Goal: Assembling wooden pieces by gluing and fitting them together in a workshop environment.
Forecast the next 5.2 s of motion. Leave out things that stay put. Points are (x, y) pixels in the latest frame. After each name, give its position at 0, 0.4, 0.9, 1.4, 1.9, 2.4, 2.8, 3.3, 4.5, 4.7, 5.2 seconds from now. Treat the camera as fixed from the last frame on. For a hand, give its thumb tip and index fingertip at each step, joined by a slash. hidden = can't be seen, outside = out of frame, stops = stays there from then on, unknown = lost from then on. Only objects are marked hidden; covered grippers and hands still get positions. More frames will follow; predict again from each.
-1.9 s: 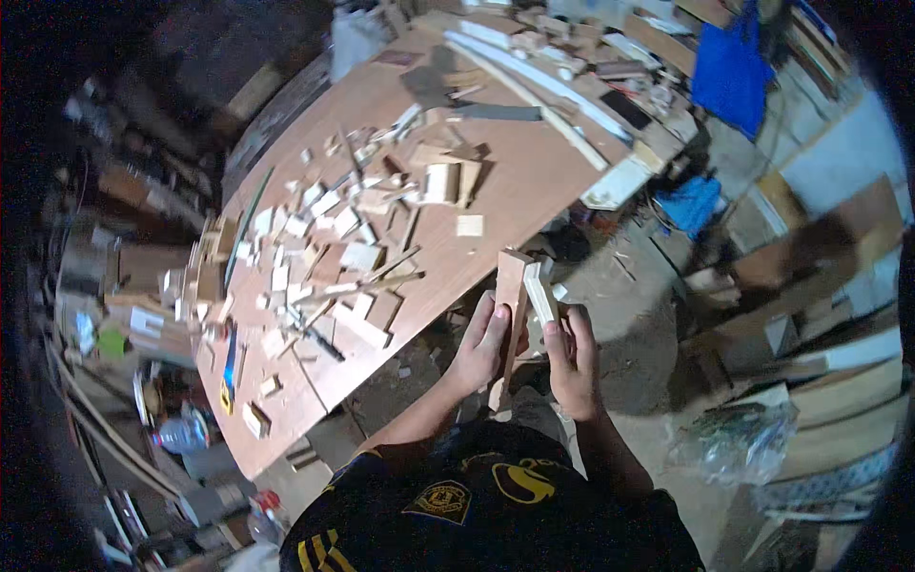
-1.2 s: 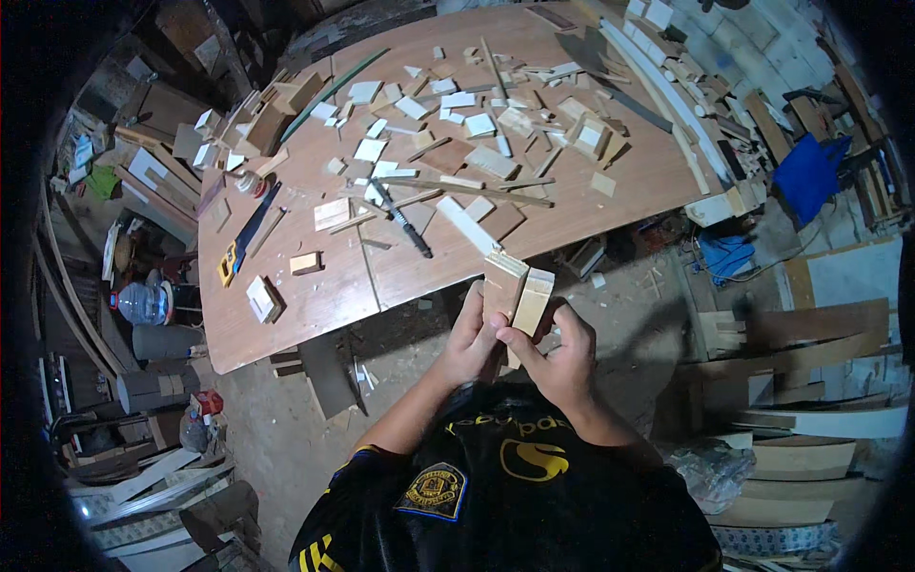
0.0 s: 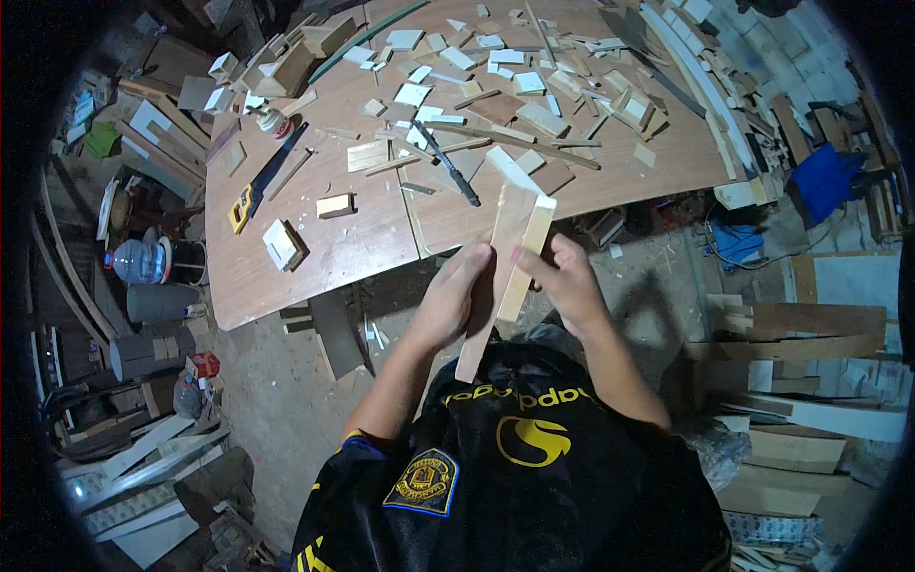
long plywood strip: (495, 279) (512, 267) (509, 253) (428, 253) (434, 299) (428, 297) (432, 308) (409, 331) (337, 213) (324, 197) (317, 226)
short pale wood strip: (526, 259) (548, 245) (554, 242) (574, 235) (462, 275) (452, 285) (461, 288) (422, 298) (343, 189) (330, 174) (309, 195)
left hand: (484, 244)/(511, 237) (480, 239)/(512, 230) (509, 312)/(488, 256) (395, 258)/(404, 237) (423, 271)/(426, 247) (431, 297)/(428, 264) (412, 296)/(425, 260) (384, 306)/(390, 272) (348, 226)/(334, 197) (336, 207)/(319, 183) (289, 193)/(297, 186)
right hand: (512, 255)/(513, 251) (544, 231)/(535, 227) (562, 221)/(547, 212) (571, 229)/(564, 225) (451, 284)/(461, 257) (440, 306)/(453, 282) (447, 303)/(458, 296) (418, 307)/(423, 281) (355, 208)/(348, 173) (341, 195)/(332, 163) (301, 189)/(298, 166)

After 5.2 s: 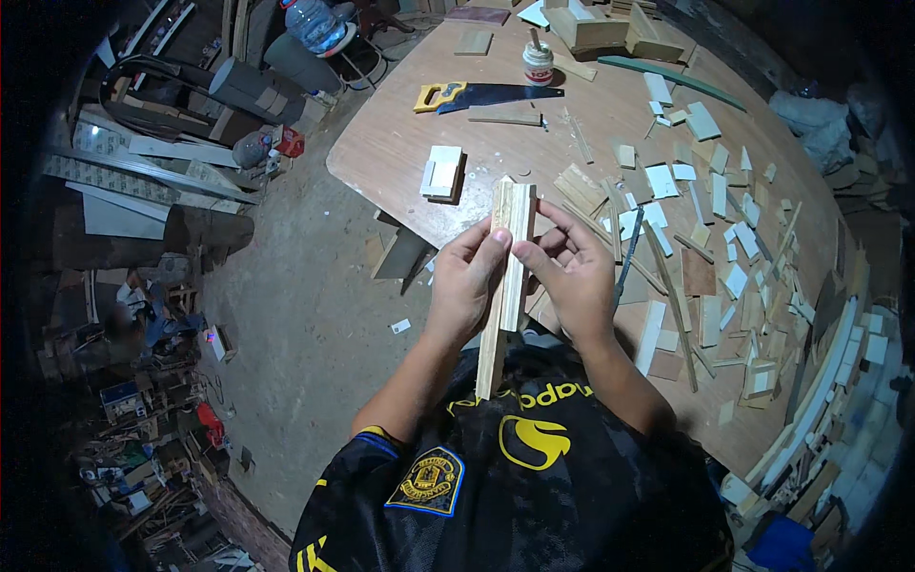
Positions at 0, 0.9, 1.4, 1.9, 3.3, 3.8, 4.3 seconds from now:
long plywood strip: (495, 286) (420, 218) (414, 178) (424, 155) (440, 186) (443, 176) (434, 168)
short pale wood strip: (516, 257) (428, 151) (423, 141) (444, 150) (489, 199) (458, 175) (443, 169)
left hand: (502, 231)/(514, 216) (424, 137)/(451, 136) (418, 128)/(447, 130) (428, 133)/(458, 124) (451, 154)/(469, 165) (450, 159)/(473, 159) (434, 160)/(460, 158)
right hand: (517, 250)/(533, 207) (420, 136)/(451, 123) (417, 132)/(445, 110) (439, 150)/(467, 132) (491, 197)/(506, 192) (455, 177)/(478, 165) (437, 179)/(460, 162)

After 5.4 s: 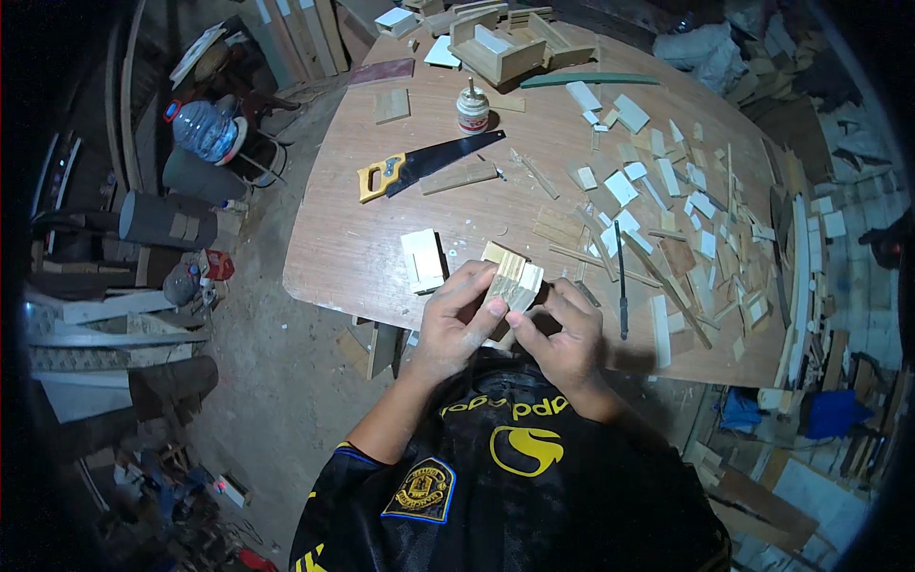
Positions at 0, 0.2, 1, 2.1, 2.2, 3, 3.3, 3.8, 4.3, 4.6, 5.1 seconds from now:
long plywood strip: (503, 286) (510, 287) (518, 353) (458, 388) (452, 388) (468, 385) (477, 381) (442, 402) (456, 400) (472, 385) (461, 389)
short pale wood strip: (523, 292) (526, 282) (519, 314) (526, 306) (525, 307) hidden hidden (522, 325) (522, 325) (525, 309) (527, 309)
sanding block with brown sides: (495, 253) (495, 253) (495, 253) (495, 253) (495, 253) (466, 373) (480, 351) (507, 236) (526, 271) stops
left hand: (505, 304)/(507, 268) (511, 301)/(511, 267) (524, 331)/(502, 297) (439, 374)/(455, 353) (432, 374)/(446, 353) (447, 365)/(464, 357) (458, 362)/(476, 355) (424, 386)/(450, 361) (447, 393)/(450, 382) (460, 385)/(468, 368) (452, 385)/(464, 365)
right hand: (511, 316)/(524, 289) (521, 312)/(528, 286) (532, 322)/(525, 316) (531, 315)/(531, 300) (528, 318)/(528, 302) (490, 366)/(467, 354) (501, 354)/(476, 347) (509, 247)/(507, 227) (523, 301)/(518, 276) (535, 312)/(531, 295) (537, 300)/(534, 282)

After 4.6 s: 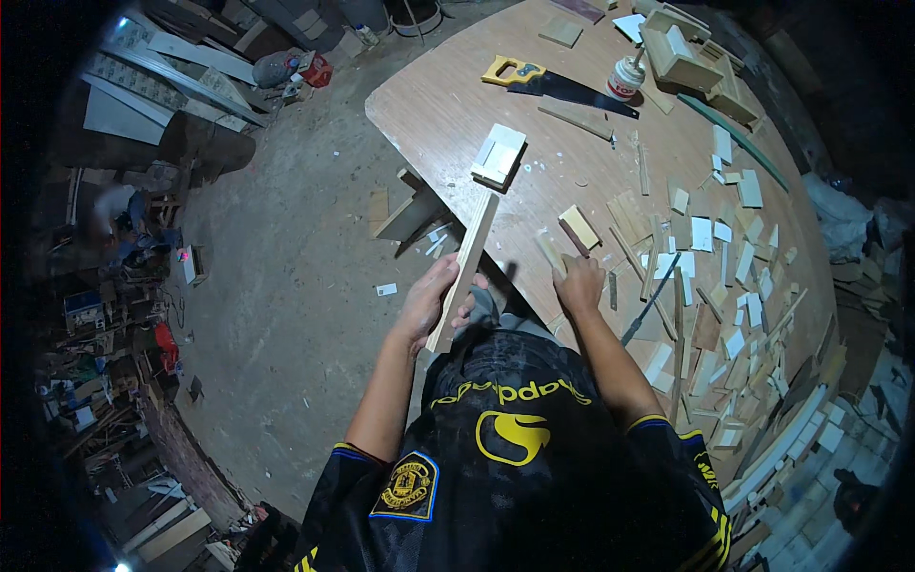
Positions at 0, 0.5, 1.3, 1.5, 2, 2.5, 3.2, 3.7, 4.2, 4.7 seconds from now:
long plywood strip: (463, 272) (452, 266) (453, 247) (467, 271) (416, 221) (404, 148) (344, 154) (341, 168) (422, 143) (388, 110)
short pale wood strip: (553, 257) (555, 258) (557, 257) (557, 257) (557, 257) (557, 257) (557, 257) (557, 257) (557, 257) (419, 170)
left hand: (454, 262)/(471, 257) (447, 253)/(471, 249) (385, 234)/(363, 219) (454, 278)/(449, 243) (403, 235)/(406, 220) (389, 163)/(391, 146) (350, 154)/(343, 154) (338, 162)/(344, 163) (405, 133)/(430, 129) (374, 117)/(404, 115)
right hand: (557, 273)/(565, 256) (567, 262)/(575, 245) (497, 285)/(500, 260) (503, 300)/(504, 273) (482, 258)/(513, 229) (477, 239)/(491, 222) (489, 82)/(505, 64) (561, 106)/(576, 100) (561, 281)/(575, 260) (410, 179)/(430, 169)

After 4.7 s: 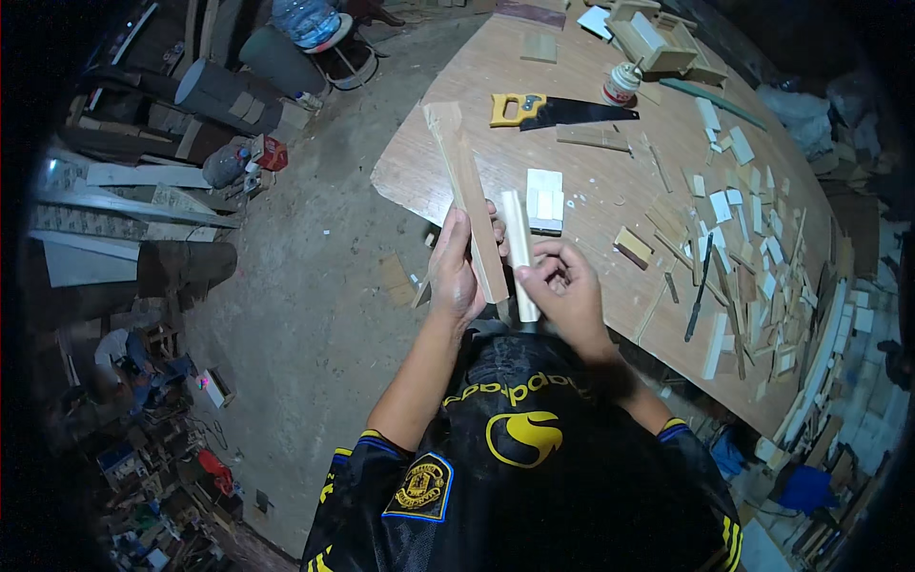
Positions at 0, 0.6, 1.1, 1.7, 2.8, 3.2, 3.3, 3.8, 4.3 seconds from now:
long plywood strip: (467, 200) (403, 217) (408, 201) (395, 199) (388, 205) (389, 197) (394, 192) (457, 196) (433, 163)
short pale wood strip: (520, 257) (444, 257) (449, 241) (439, 248) (443, 259) (441, 271) (439, 271) (462, 287) (454, 253)
left hand: (457, 213)/(486, 201) (404, 234)/(434, 205) (413, 219)/(446, 199) (391, 232)/(426, 196) (446, 284)/(436, 226) (433, 277)/(437, 211) (426, 264)/(429, 195) (448, 269)/(479, 204) (429, 219)/(461, 178)
right hand: (522, 272)/(533, 253) (442, 287)/(458, 258) (443, 270)/(460, 245) (434, 285)/(448, 257) (456, 314)/(468, 281) (460, 323)/(467, 277) (488, 309)/(493, 265) (510, 293)/(523, 235) (474, 347)/(479, 296)

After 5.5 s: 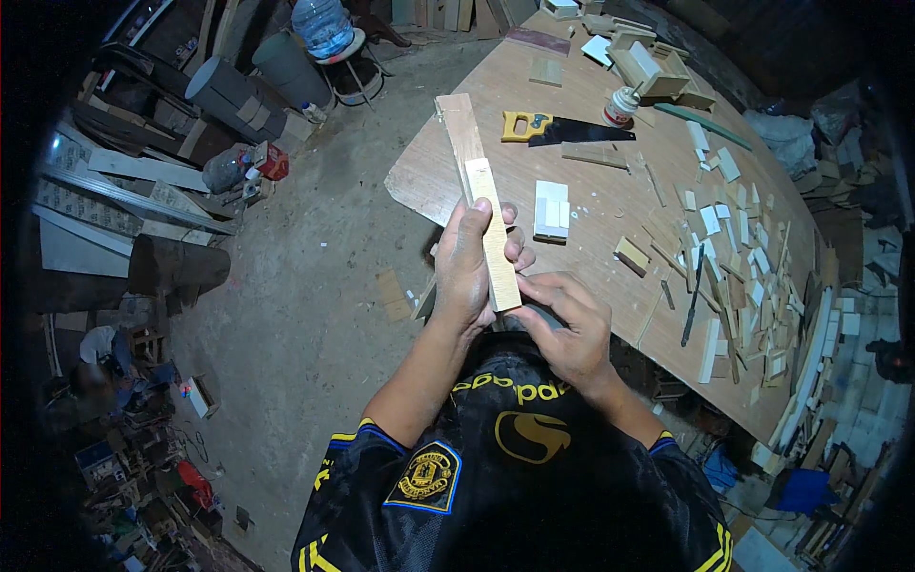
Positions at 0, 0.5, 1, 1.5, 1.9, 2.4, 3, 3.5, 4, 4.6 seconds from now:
long plywood strip: (466, 179) (469, 178) (567, 221) (610, 271) (614, 265) (615, 248) (673, 219) (673, 220) (671, 224) (681, 229)
short pale wood strip: (493, 235) (496, 256) (546, 290) (584, 315) (598, 301) (603, 282) (669, 241) (670, 242) (665, 245) (673, 255)
left hand: (480, 200)/(492, 177) (489, 228)/(498, 198) (553, 276)/(572, 230) (600, 304)/(606, 296) (611, 291)/(612, 291) (615, 253)/(619, 270) (634, 258)/(620, 216) (640, 255)/(639, 226) (635, 257)/(635, 231) (629, 266)/(630, 250)
right hand: (515, 314)/(522, 285) (520, 327)/(527, 308) (593, 282)/(595, 227) (608, 295)/(600, 279) (623, 280)/(609, 268) (629, 263)/(615, 253) (697, 234)/(667, 223) (693, 235)/(666, 228) (690, 237)/(662, 225) (711, 242)/(676, 226)

